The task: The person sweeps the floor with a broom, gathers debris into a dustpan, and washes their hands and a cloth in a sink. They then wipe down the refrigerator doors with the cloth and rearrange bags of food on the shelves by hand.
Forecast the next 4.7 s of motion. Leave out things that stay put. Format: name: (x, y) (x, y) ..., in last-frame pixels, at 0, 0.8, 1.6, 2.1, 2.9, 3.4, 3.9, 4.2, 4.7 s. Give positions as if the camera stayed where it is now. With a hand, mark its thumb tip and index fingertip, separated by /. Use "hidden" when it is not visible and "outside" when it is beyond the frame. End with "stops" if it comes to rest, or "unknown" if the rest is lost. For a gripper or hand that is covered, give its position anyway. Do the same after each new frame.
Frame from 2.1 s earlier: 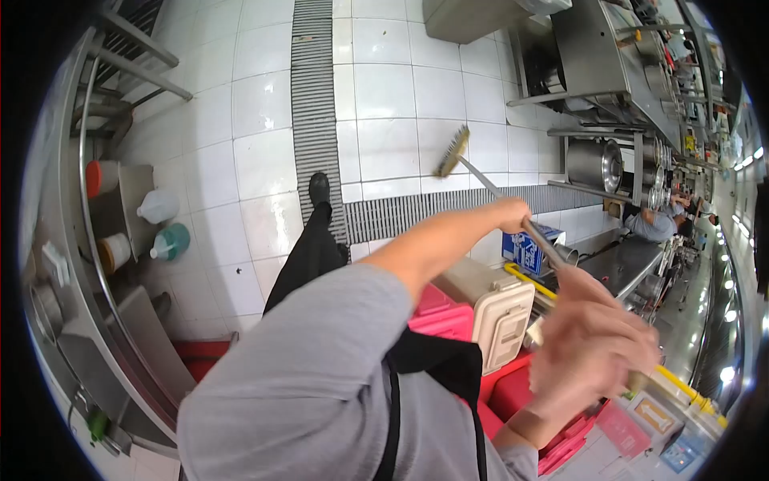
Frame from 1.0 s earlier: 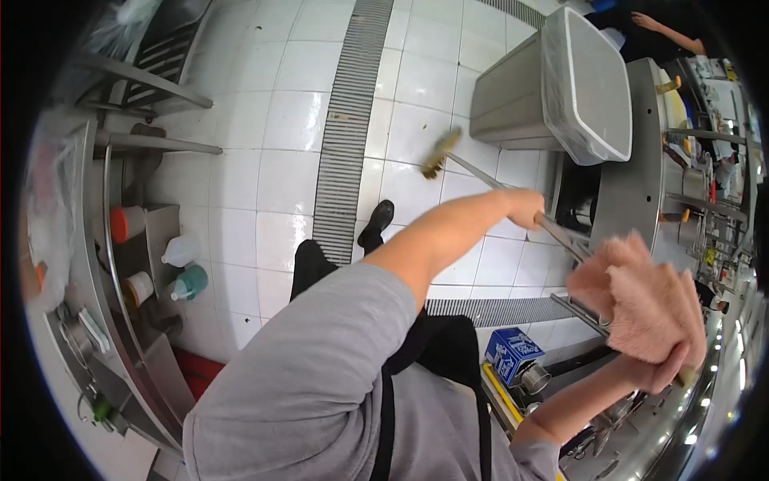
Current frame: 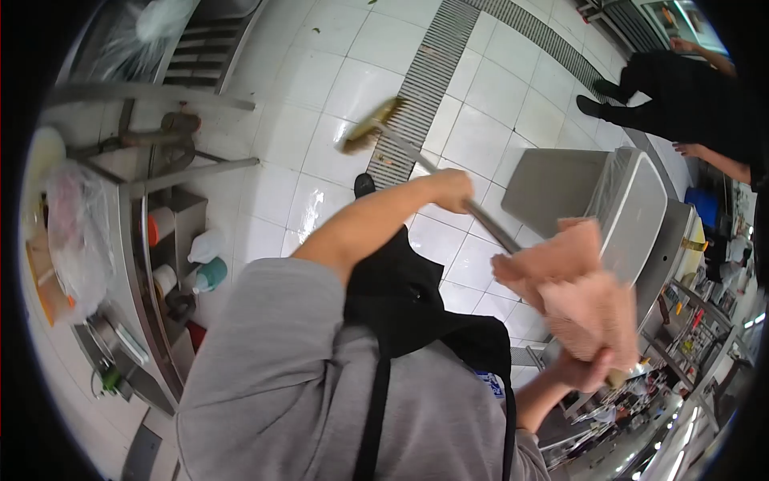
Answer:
broom with metal handle: (427, 165) (515, 16) outside hidden (676, 9) hidden (707, 62) (711, 82) (724, 124)
pink cloth: (574, 292) (700, 47) hidden hidden hidden hidden hidden (732, 111) hidden
left hand: (465, 208)/(456, 199) (528, 65)/(508, 55) outside outside unknown

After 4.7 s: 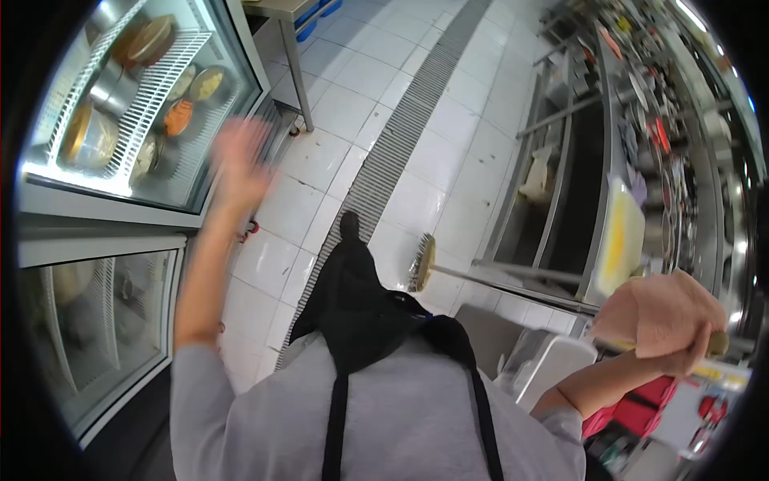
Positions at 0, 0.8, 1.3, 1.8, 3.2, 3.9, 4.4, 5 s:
broom with metal handle: (529, 295) (400, 12) (330, 91) (354, 11) outside (326, 12) outside (359, 2)
pink cloth: (655, 313) outside (396, 8) outside outside (385, 2) outside outside
left hand: (285, 170)/(260, 122) (408, 38)/(401, 39) (333, 126)/(328, 132) (368, 22)/(365, 26) outside/(438, 6) (323, 50)/(310, 40) (384, 15)/(379, 17) (359, 17)/(355, 25)
right hand: (709, 324)/(709, 302) outside outside outside outside (400, 9)/outside outside outside

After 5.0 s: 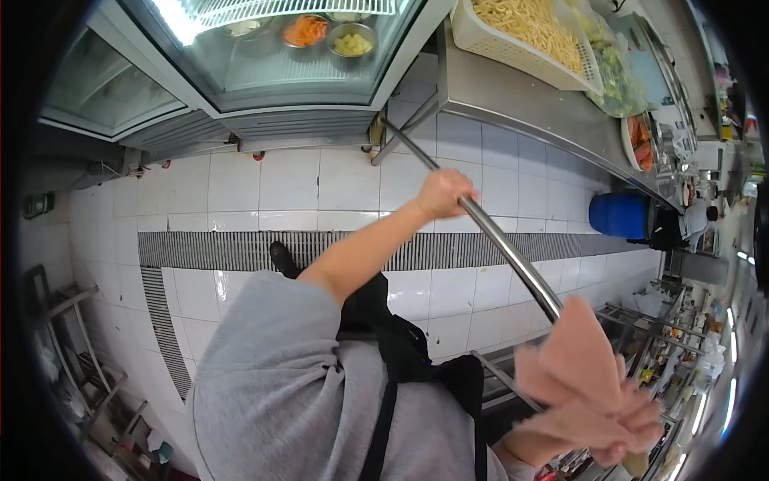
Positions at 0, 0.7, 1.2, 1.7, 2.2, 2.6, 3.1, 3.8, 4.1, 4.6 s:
broom with metal handle: (471, 208) (482, 235) (437, 144) (505, 296) (450, 125) (475, 225) (475, 177) (491, 275) (450, 271) (371, 252)
pink cloth: (577, 382) (600, 436) (452, 211) (550, 443) (473, 202) (538, 388) (493, 280) (560, 431) (567, 393) (538, 365)
left hand: (475, 191)/(461, 193) (486, 207)/(470, 213) (411, 168)/(413, 141) (489, 267)/(477, 260) (414, 161)/(416, 126) (454, 204)/(452, 193) (438, 138)/(448, 118) (460, 251)/(450, 239) (423, 259)/(414, 248) (352, 237)/(337, 233)
right hand: (616, 440)/(623, 431) (626, 455)/(627, 445) (454, 244)/(471, 241) outside/(570, 473) (474, 233)/(491, 226) (560, 443)/(573, 431) (498, 308)/(510, 297) (588, 470)/(590, 452) (611, 409)/(607, 402) (578, 382)/(588, 364)

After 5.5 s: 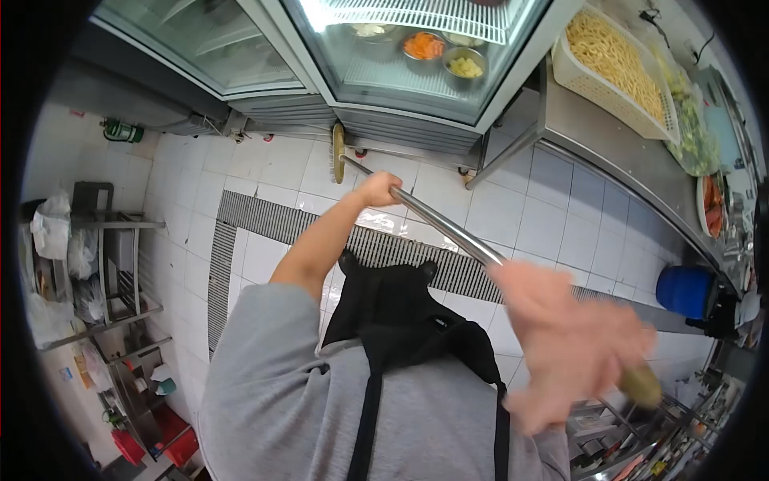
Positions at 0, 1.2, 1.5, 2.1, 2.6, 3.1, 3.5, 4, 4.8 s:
broom with metal handle: (413, 204) (209, 141) (193, 134) (169, 131) (158, 127) (111, 104) (114, 100) (114, 114) (121, 115)
pink cloth: (562, 340) (81, 192) (149, 136) (124, 121) (112, 97) (67, 135) (77, 127) (77, 134) (85, 127)
left hand: (399, 199)/(389, 195) (268, 165)/(267, 160) (247, 152)/(244, 148) (221, 140)/(217, 139) (208, 127)/(204, 127) (144, 80)/(139, 79) (149, 73)/(147, 74) (148, 87)/(150, 93) (154, 85)/(158, 85)

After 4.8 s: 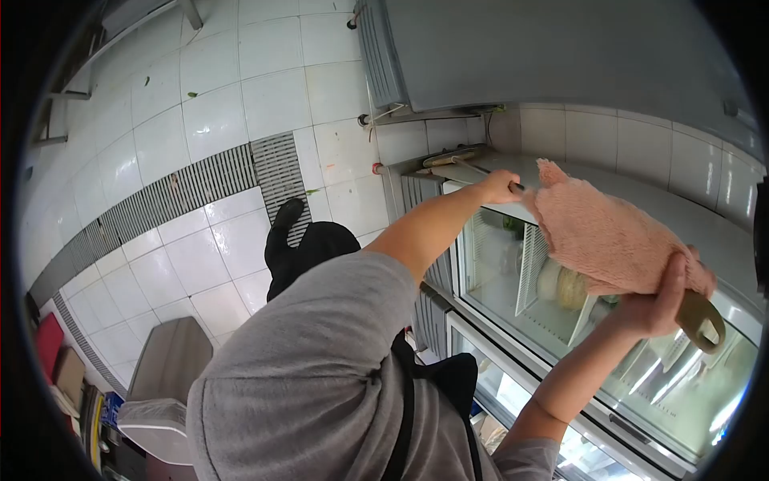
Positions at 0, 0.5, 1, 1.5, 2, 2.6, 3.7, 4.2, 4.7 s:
broom with metal handle: (518, 189) (550, 164) (568, 178) (530, 231) (522, 278) (462, 391) (430, 378) (440, 409) (442, 429)
pink cloth: (603, 237) (616, 196) (690, 235) (674, 439) (606, 434) (497, 470) (458, 427) (465, 466) (456, 452)
left hand: (523, 198)/(517, 191) (542, 172)/(537, 162) (556, 183)/(550, 173) (568, 271)/(566, 258) (504, 277)/(498, 266) (441, 384)/(443, 377) (395, 349)/(395, 343) (415, 394)/(416, 389) (421, 422)/(422, 419)
right hand: (688, 275)/(693, 271) (691, 177)/(703, 178) (753, 226)/(747, 213) (696, 404)/(701, 376) (618, 431)/(644, 430) outside (468, 440)/(471, 439) outside/(484, 479) (464, 464)/(468, 467)

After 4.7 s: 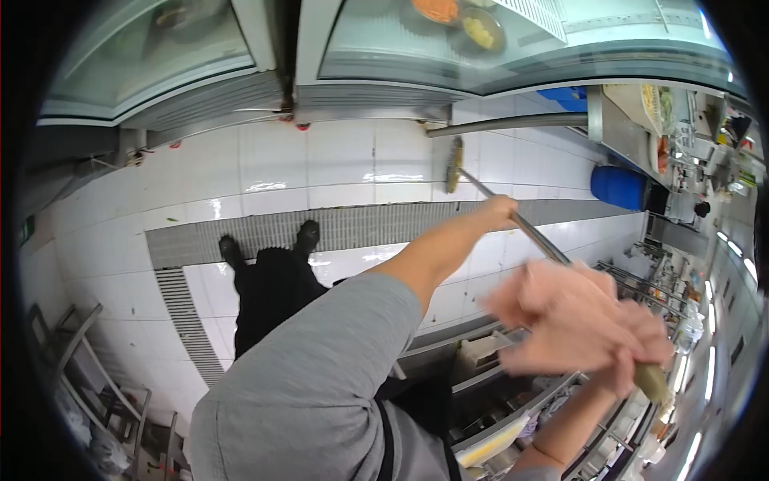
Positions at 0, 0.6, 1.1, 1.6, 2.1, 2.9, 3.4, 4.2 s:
broom with metal handle: (524, 225) (444, 250) (460, 171) (443, 251) (130, 247) (55, 277) hidden hidden
pink cloth: (565, 317) (611, 364) (602, 241) (631, 446) (104, 297) hidden hidden hidden
left hand: (515, 222)/(510, 215) (436, 238)/(429, 232) (460, 172)/(452, 166) (452, 231)/(445, 224) (176, 221)/(172, 216) (96, 247)/(96, 240) (50, 262)/(53, 257) (65, 242)/(69, 235)
right hand: (615, 352)/(640, 348) (677, 385)/(686, 379) (694, 280)/(697, 289) unknown

